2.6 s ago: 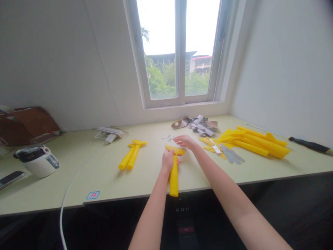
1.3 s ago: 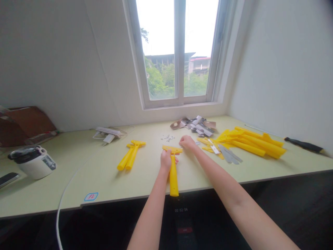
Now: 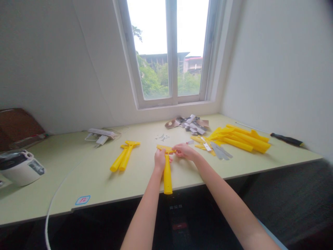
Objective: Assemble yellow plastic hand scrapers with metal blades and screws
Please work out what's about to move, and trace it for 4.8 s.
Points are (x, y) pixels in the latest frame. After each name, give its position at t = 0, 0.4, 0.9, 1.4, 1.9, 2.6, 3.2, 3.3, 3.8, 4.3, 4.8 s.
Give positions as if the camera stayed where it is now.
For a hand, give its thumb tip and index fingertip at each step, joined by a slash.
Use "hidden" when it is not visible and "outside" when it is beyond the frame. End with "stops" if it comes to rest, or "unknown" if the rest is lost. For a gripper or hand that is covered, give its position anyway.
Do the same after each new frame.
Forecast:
yellow plastic hand scraper: (168, 169) (168, 166) (169, 166) (166, 163) (156, 159) (155, 160) (157, 160) stops
left hand: (165, 148)/(166, 150) (165, 150)/(159, 145) (171, 162)/(174, 149) (167, 157)/(172, 147) (157, 148)/(152, 141) (156, 149)/(151, 143) (160, 150)/(157, 142) (162, 150)/(159, 142) (165, 152)/(162, 143) stops
right hand: (173, 150)/(175, 151) (175, 148)/(177, 150) (175, 148)/(177, 150) (173, 145)/(174, 147) (165, 141)/(163, 140) (161, 140)/(163, 140) (167, 139)/(166, 140) (166, 139)/(166, 140) (164, 143)/(164, 143) stops

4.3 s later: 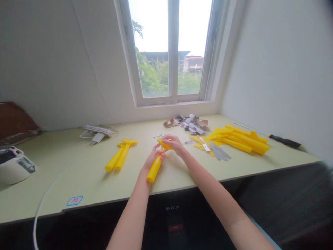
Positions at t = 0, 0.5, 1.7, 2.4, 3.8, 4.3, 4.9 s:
small thin screwdriver: (187, 142) (187, 142) (182, 134) (177, 138) (176, 140) stops
right hand: (163, 141)/(162, 141) (163, 142)/(163, 142) (189, 135)/(187, 133) (182, 138)/(178, 138) (181, 138)/(180, 139) (183, 139)/(181, 140) (181, 141)/(181, 141)

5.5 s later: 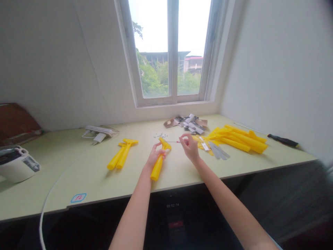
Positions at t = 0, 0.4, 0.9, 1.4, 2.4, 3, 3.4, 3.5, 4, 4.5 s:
yellow plastic hand scraper: (159, 160) (159, 160) (159, 160) (159, 160) (159, 160) (160, 160) (160, 161) (160, 161) (159, 158) (152, 156)
small thin screwdriver: (177, 142) (178, 143) (178, 141) (177, 141) (178, 141) (178, 142) (178, 142) (178, 142) (175, 141) (171, 137)
left hand: (165, 151)/(162, 143) (165, 151)/(162, 143) (165, 152)/(163, 143) (165, 151)/(162, 143) (166, 152)/(162, 143) (166, 152)/(163, 143) (167, 151)/(163, 143) (167, 151)/(163, 143) (163, 149)/(158, 142) (152, 147)/(146, 143)
right hand: (181, 139)/(181, 139) (181, 140)/(180, 140) (180, 140)/(182, 140) (181, 140)/(181, 140) (180, 141)/(182, 142) (180, 141)/(182, 142) (179, 142)/(181, 144) (179, 142)/(181, 145) (176, 140)/(176, 143) (172, 138)/(169, 139)

